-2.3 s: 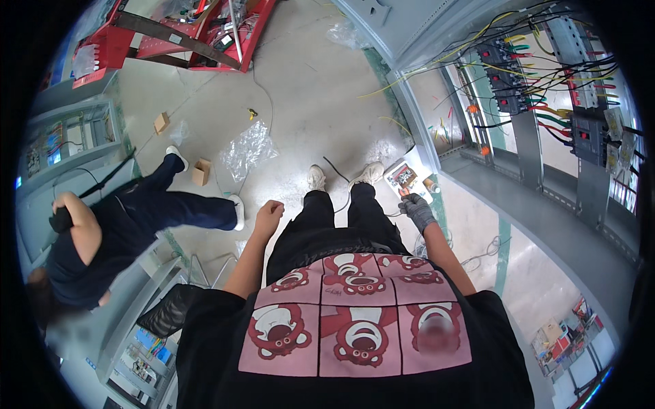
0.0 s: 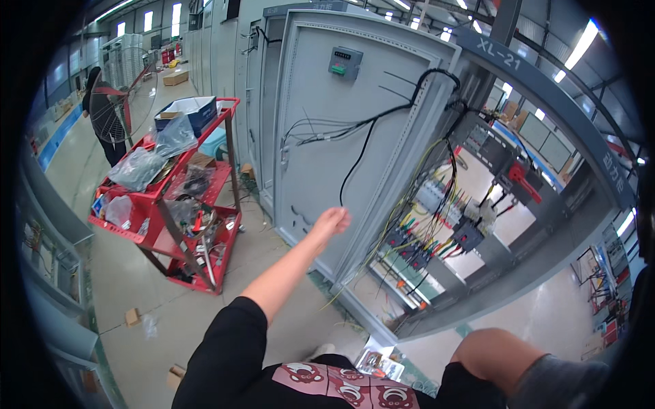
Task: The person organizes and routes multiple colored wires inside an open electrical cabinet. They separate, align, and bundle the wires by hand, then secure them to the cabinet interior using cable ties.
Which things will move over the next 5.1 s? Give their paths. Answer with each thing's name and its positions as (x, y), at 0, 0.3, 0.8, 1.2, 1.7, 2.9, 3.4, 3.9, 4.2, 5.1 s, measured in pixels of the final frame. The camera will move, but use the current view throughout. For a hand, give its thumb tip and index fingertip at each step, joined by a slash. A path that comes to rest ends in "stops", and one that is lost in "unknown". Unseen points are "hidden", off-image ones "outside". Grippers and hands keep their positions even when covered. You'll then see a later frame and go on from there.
black wire harness: (353, 126) (356, 128) (339, 86) (341, 81) (341, 72) (351, 131) (362, 140) stops
left hand: (343, 206)/(348, 211) (342, 121)/(353, 129) (333, 69)/(331, 69) (337, 66)/(336, 66) (342, 60)/(341, 60) (322, 125)/(325, 128) (307, 248)/(304, 253) (306, 321)/(306, 320) (312, 325)/(310, 323) (311, 347)/(316, 348)

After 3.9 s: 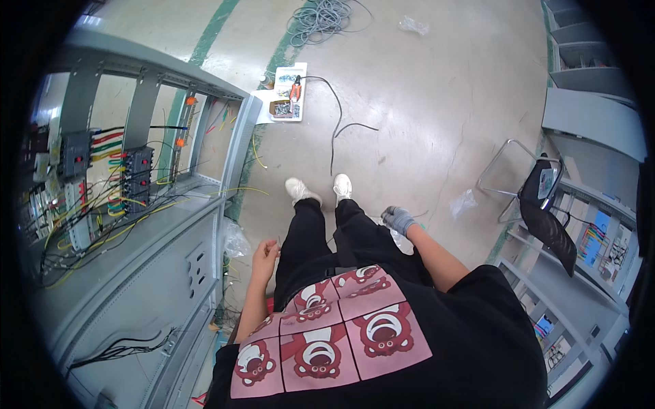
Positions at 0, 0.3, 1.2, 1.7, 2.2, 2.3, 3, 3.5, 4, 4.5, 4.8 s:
short black spiral cable wrap: (356, 125) (356, 125) (356, 125) (356, 125) (358, 132) (355, 139) (306, 89) (179, 106) (107, 148) (111, 161) (132, 155)
bundle of black and yellow wires: (97, 233) (97, 233) (97, 233) (97, 233) (97, 233) (97, 233) (97, 233) (97, 233) (97, 233) (97, 233) (107, 191)
left hand: (276, 246)/(276, 243) (276, 232)/(276, 232) (301, 206)/(299, 199) (298, 195)/(298, 189) (296, 192)/(295, 187) (299, 191)/(297, 186) (235, 184)/(231, 180) (98, 227)/(95, 225) (110, 219)/(106, 218) (133, 205)/(118, 203) (136, 190)/(126, 184)
right hand: (383, 214)/(383, 216) (384, 193)/(383, 195) (362, 189)/(361, 187) (349, 143)/(346, 140) (347, 138)/(346, 137) (348, 141)/(346, 141) (303, 92)/(304, 94) (176, 116)/(179, 113) (106, 158)/(109, 156) (106, 167)/(106, 162) (130, 162)/(128, 163)

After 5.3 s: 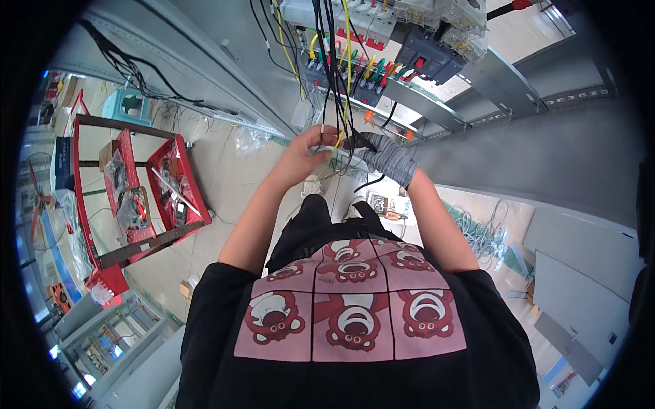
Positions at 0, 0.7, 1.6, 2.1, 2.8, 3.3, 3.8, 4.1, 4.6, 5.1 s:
short black spiral cable wrap: (377, 174) (367, 184) (372, 189) (373, 188) (373, 189) (375, 195) (377, 196) (377, 196) (380, 194) (387, 190)
bundle of black and yellow wires: (340, 92) (315, 164) (318, 222) (336, 193) (350, 184) (356, 197) (365, 203) (367, 203) (364, 190) (357, 205)
left hand: (331, 153)/(337, 133) (326, 181)/(326, 155) (323, 157)/(331, 153) (326, 160)/(325, 156) (328, 160)/(335, 154) (335, 164)/(345, 161) (334, 164)/(345, 161) (335, 164)/(345, 162) (338, 167)/(347, 160) (332, 165)/(339, 159)
right hand: (357, 155)/(351, 144) (346, 181)/(343, 168) (349, 186)/(347, 174) (350, 186)/(348, 175) (350, 189)/(348, 178) (353, 191)/(350, 184) (351, 193)/(344, 179) (353, 198)/(347, 178) (360, 197)/(355, 182) (363, 190)/(364, 183)

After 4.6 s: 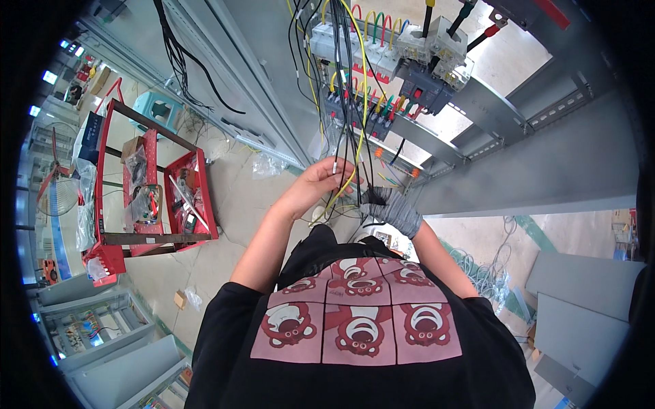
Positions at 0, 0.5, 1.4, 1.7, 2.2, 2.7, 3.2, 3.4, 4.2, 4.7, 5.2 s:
short black spiral cable wrap: (381, 211) (387, 206) (371, 210) (373, 210) (378, 201) (348, 193) (343, 185) (345, 185) (354, 182) (361, 177) (374, 149)
bundle of black and yellow wires: (351, 123) (347, 121) (352, 112) (349, 115) (351, 109) (331, 105) (330, 100) (333, 101) (332, 97) (305, 94) (309, 66)
left hand: (345, 177)/(353, 172) (340, 174)/(346, 171) (351, 165)/(356, 156) (351, 165)/(344, 165) (348, 163)/(332, 168) (315, 175)/(299, 166) (312, 178)/(299, 170) (312, 178)/(298, 171) (303, 176)/(295, 166) (224, 152)/(234, 147) (234, 157)/(246, 156)
right hand: (362, 211)/(359, 199) (365, 204)/(366, 200) (348, 209)/(346, 199) (351, 209)/(350, 200) (362, 184)/(359, 174) (317, 164)/(316, 155) (319, 163)/(317, 161) (320, 165)/(318, 161) (321, 169)/(323, 160) (337, 169)/(336, 159) (353, 122)/(352, 115)

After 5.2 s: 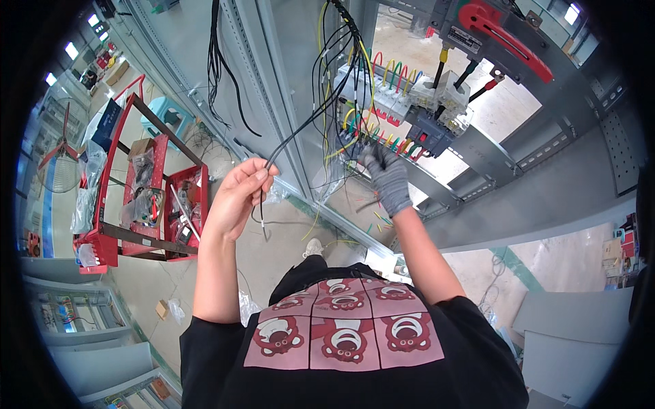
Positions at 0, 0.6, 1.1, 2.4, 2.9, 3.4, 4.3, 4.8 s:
short black spiral cable wrap: (381, 184) (375, 119) (383, 147) (395, 165) (394, 190) (399, 195) (411, 146) (403, 105)
bundle of black and yellow wires: (338, 102) (333, 99) (334, 104) (334, 100) (341, 106) (341, 103) (346, 89) (358, 82)
right hand: (366, 158)/(365, 151) (352, 103)/(359, 100) (361, 114)/(361, 105) (385, 145)/(391, 137) (385, 164)/(382, 161) (388, 173)/(388, 171) (390, 133)/(388, 117) (381, 73)/(380, 65)

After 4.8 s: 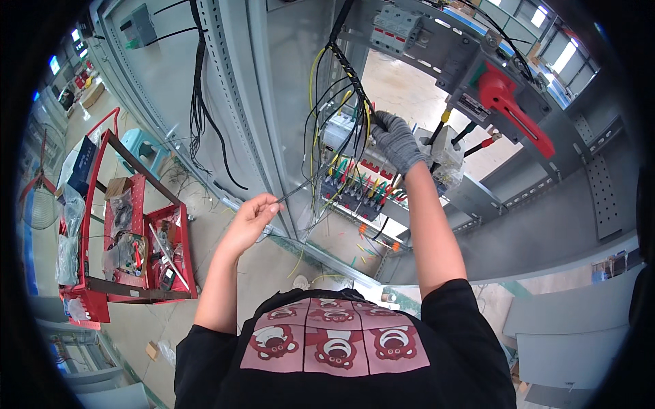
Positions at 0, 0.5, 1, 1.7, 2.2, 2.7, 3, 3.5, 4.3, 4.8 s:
short black spiral cable wrap: (394, 158) (389, 184) (377, 188) (392, 165) (395, 161) (395, 170) (394, 171) (374, 175) (392, 234) (401, 250)
bundle of black and yellow wires: (350, 138) (358, 151) (352, 145) (363, 143) (359, 145) (355, 142) (354, 143) (344, 144) (343, 169) (338, 179)
left hand: (278, 208)/(280, 209) (313, 209)/(317, 204) (329, 161)/(330, 161) (340, 164)/(344, 160) (351, 145)/(356, 142) (364, 113)/(360, 118) (357, 113)/(361, 123) (344, 158)/(343, 160) (342, 213)/(343, 202) (327, 231)/(326, 228)
right hand: (371, 126)/(370, 116) (364, 160)/(363, 150) (356, 162)/(352, 153) (368, 127)/(368, 122) (364, 128)/(367, 118) (363, 128)/(370, 121) (362, 129)/(368, 117) (369, 159)/(371, 153) (374, 209)/(371, 205) (406, 214)/(395, 219)

